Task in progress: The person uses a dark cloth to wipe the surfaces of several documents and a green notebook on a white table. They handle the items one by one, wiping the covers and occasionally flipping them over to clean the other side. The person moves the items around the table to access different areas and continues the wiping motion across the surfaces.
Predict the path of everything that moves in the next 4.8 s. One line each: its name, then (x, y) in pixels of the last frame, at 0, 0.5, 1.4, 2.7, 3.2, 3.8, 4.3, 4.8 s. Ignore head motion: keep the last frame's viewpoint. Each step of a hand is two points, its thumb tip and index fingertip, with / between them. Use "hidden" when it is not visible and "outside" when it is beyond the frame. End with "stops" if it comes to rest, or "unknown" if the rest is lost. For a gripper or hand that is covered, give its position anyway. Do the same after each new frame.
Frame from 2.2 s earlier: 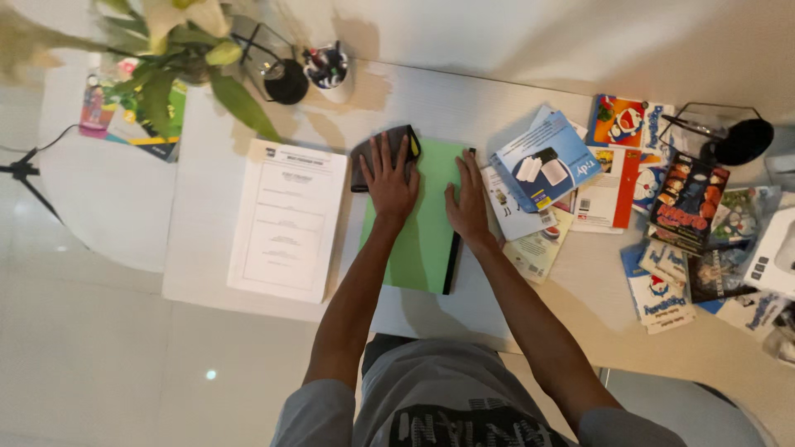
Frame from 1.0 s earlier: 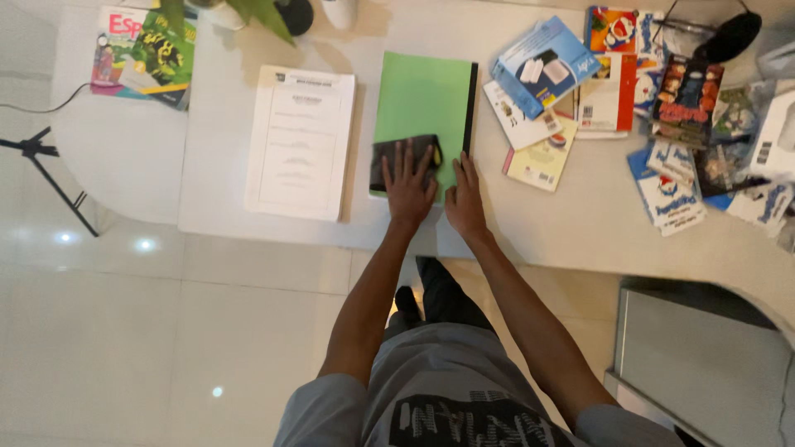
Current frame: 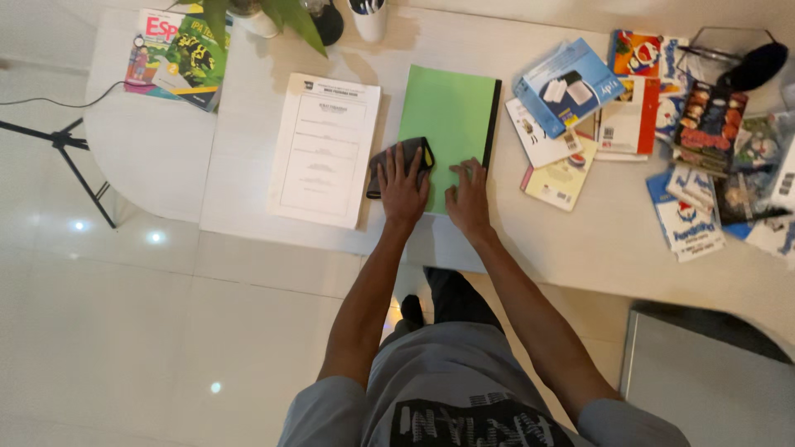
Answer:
dark cloth: (399, 166) (397, 128) (434, 111) (401, 181) (400, 165) (397, 116) (438, 109) (420, 122)
left hand: (426, 174)/(419, 147) (421, 137)/(409, 109) (458, 128)/(458, 96) (430, 192)/(425, 165) (428, 177)/(425, 146) (422, 124)/(413, 95) (466, 123)/(465, 94) (446, 134)/(439, 104)
right hand: (453, 189)/(453, 169) (463, 134)/(479, 105) (480, 107)/(481, 93) (449, 204)/(450, 179) (443, 185)/(439, 176) (453, 145)/(453, 128) (471, 111)/(474, 97) (468, 131)/(469, 117)

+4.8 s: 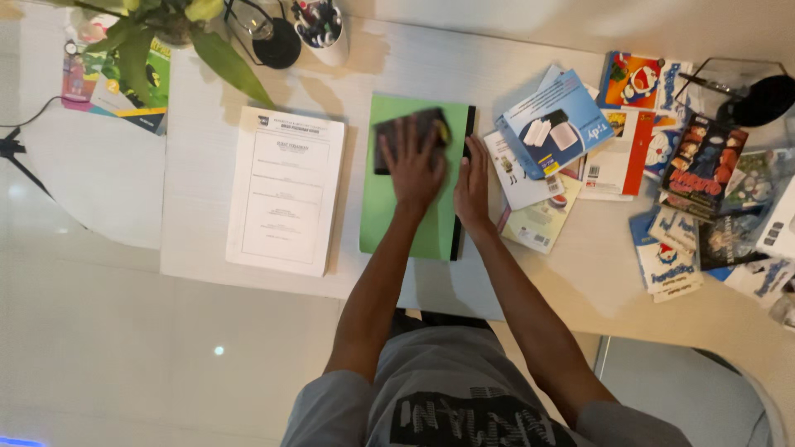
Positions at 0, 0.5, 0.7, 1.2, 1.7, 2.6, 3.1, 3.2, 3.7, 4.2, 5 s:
dark cloth: (411, 139) (414, 206) (388, 215) (369, 210) (376, 149) (451, 142) (434, 216) (429, 224) (402, 219) (390, 214) (383, 134)
left hand: (439, 155)/(434, 121) (443, 225)/(445, 195) (418, 225)/(408, 196) (394, 220)/(378, 192) (403, 157)/(390, 126) (470, 186)/(483, 157) (450, 257)/(464, 236) (442, 264)/(459, 242) (421, 240)/(439, 219) (420, 233)/(427, 210) (416, 146)/(404, 109)
right hand: (465, 158)/(468, 138) (456, 214)/(455, 193) (443, 237)/(444, 212) (438, 245)/(437, 225) (447, 191)/(455, 166) (499, 156)/(498, 140) (479, 223)/(477, 206) (471, 234)/(476, 215) (450, 251)/(459, 227) (442, 240)/(449, 216) (446, 180)/(455, 149)

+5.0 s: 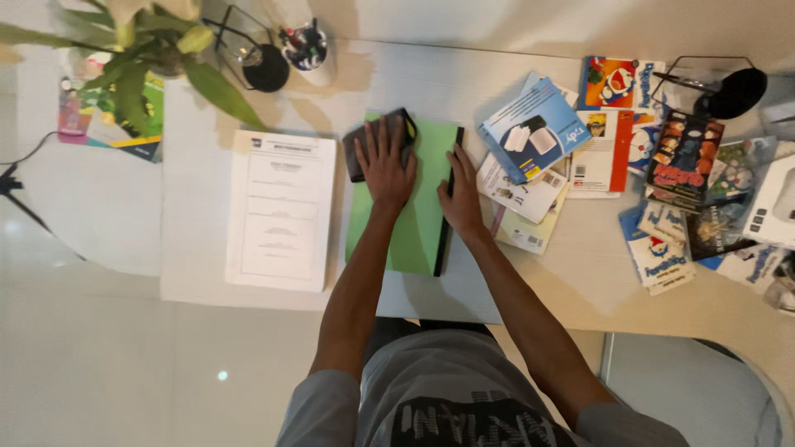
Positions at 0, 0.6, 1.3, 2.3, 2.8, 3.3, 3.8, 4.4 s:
dark cloth: (379, 143) (385, 137) (392, 209) (369, 232) (365, 185) (361, 137) (413, 176) (386, 236)
left hand: (411, 152)/(397, 118) (413, 153)/(409, 122) (420, 225)/(420, 195) (393, 232)/(392, 209) (393, 195)/(387, 164) (394, 140)/(379, 108) (446, 190)/(445, 160) (418, 253)/(417, 222)
right hand: (443, 182)/(449, 152) (442, 178)/(457, 144) (443, 228)/(454, 199) (435, 274)/(430, 255) (424, 212)/(422, 187) (438, 161)/(438, 134) (447, 175)/(451, 152) (428, 242)/(424, 217)

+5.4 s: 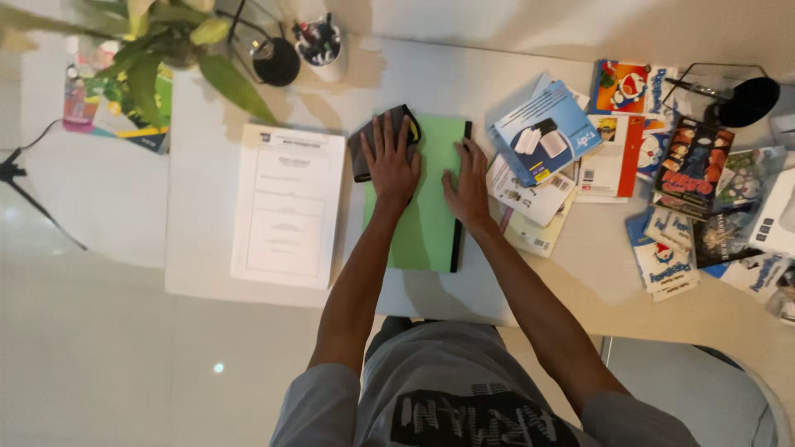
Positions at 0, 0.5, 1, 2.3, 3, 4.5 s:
dark cloth: (384, 142) (427, 140) (426, 150) (400, 229) (396, 167) (421, 219)
left hand: (416, 152)/(404, 115) (455, 164)/(463, 129) (457, 174)/(464, 139) (426, 244)/(430, 215) (426, 186)/(428, 151) (451, 246)/(455, 216)
right hand: (447, 172)/(457, 143) (465, 144)/(471, 123) (468, 156)/(473, 135) (444, 249)/(460, 223) (444, 193)/(446, 166) (462, 202)/(472, 185)

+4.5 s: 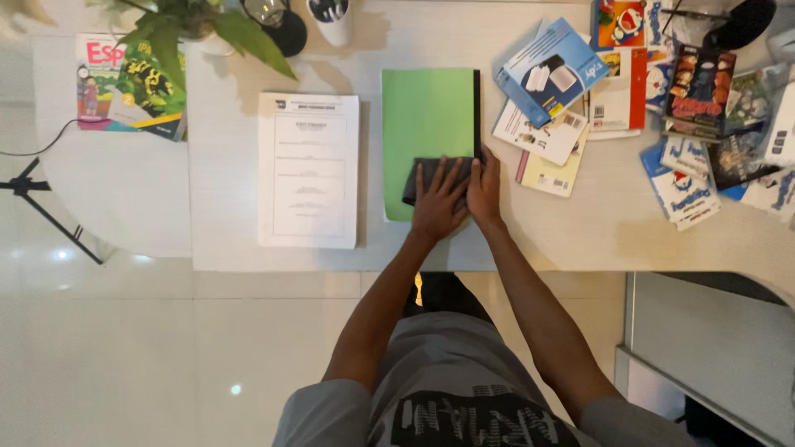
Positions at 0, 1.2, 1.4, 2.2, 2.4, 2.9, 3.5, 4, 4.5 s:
dark cloth: (439, 181) (462, 193) (473, 153) (475, 119) (430, 98) (488, 150) (497, 175) (451, 188) (431, 173)
green notebook with black spine and white front: (431, 145) (459, 132) (481, 138) (484, 156) (491, 158) (475, 165) (443, 170) (439, 186) (424, 158)
left hand: (471, 205)/(471, 174) (459, 176)/(461, 151) (457, 145)/(465, 126) (502, 145)/(508, 115) (456, 120)/(452, 87) (521, 169)/(525, 147) (511, 207)/(518, 190) (444, 166)/(441, 146) (446, 151)/(402, 126)
right hand: (476, 161)/(483, 145) (494, 176)/(511, 142) (516, 176)/(536, 139) (523, 171)/(567, 152) (524, 172)/(566, 156) (518, 173)/(558, 158) (510, 178)/(532, 168) (485, 194)/(517, 185) (453, 224)/(473, 223)

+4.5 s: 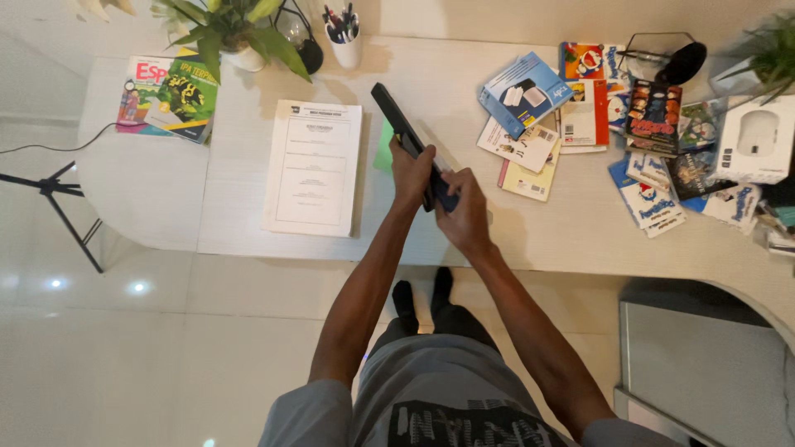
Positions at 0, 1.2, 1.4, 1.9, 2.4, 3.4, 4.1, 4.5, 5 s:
dark cloth: (420, 168) (384, 148) (357, 163) (291, 185) (283, 174) (308, 200) (321, 206) (321, 201) (330, 182)
green notebook with black spine and white front: (412, 145) (426, 135) (405, 144) (339, 175) (332, 179) (343, 168) (350, 165) (348, 162) (343, 171)
left hand: (432, 145)/(396, 130) (408, 154)/(389, 119) (380, 160)/(360, 128) (309, 183)/(298, 160) (280, 191)/(289, 170) (340, 224)/(317, 185) (336, 228)/(324, 189) (333, 225)/(325, 184) (343, 199)/(316, 165)
right hand: (437, 197)/(451, 188) (466, 136)/(448, 138) (451, 142)/(440, 137) (393, 175)/(389, 164) (384, 185)/(386, 176) (369, 223)/(400, 184) (384, 227)/(397, 186) (388, 228)/(393, 183) (365, 212)/(369, 187)

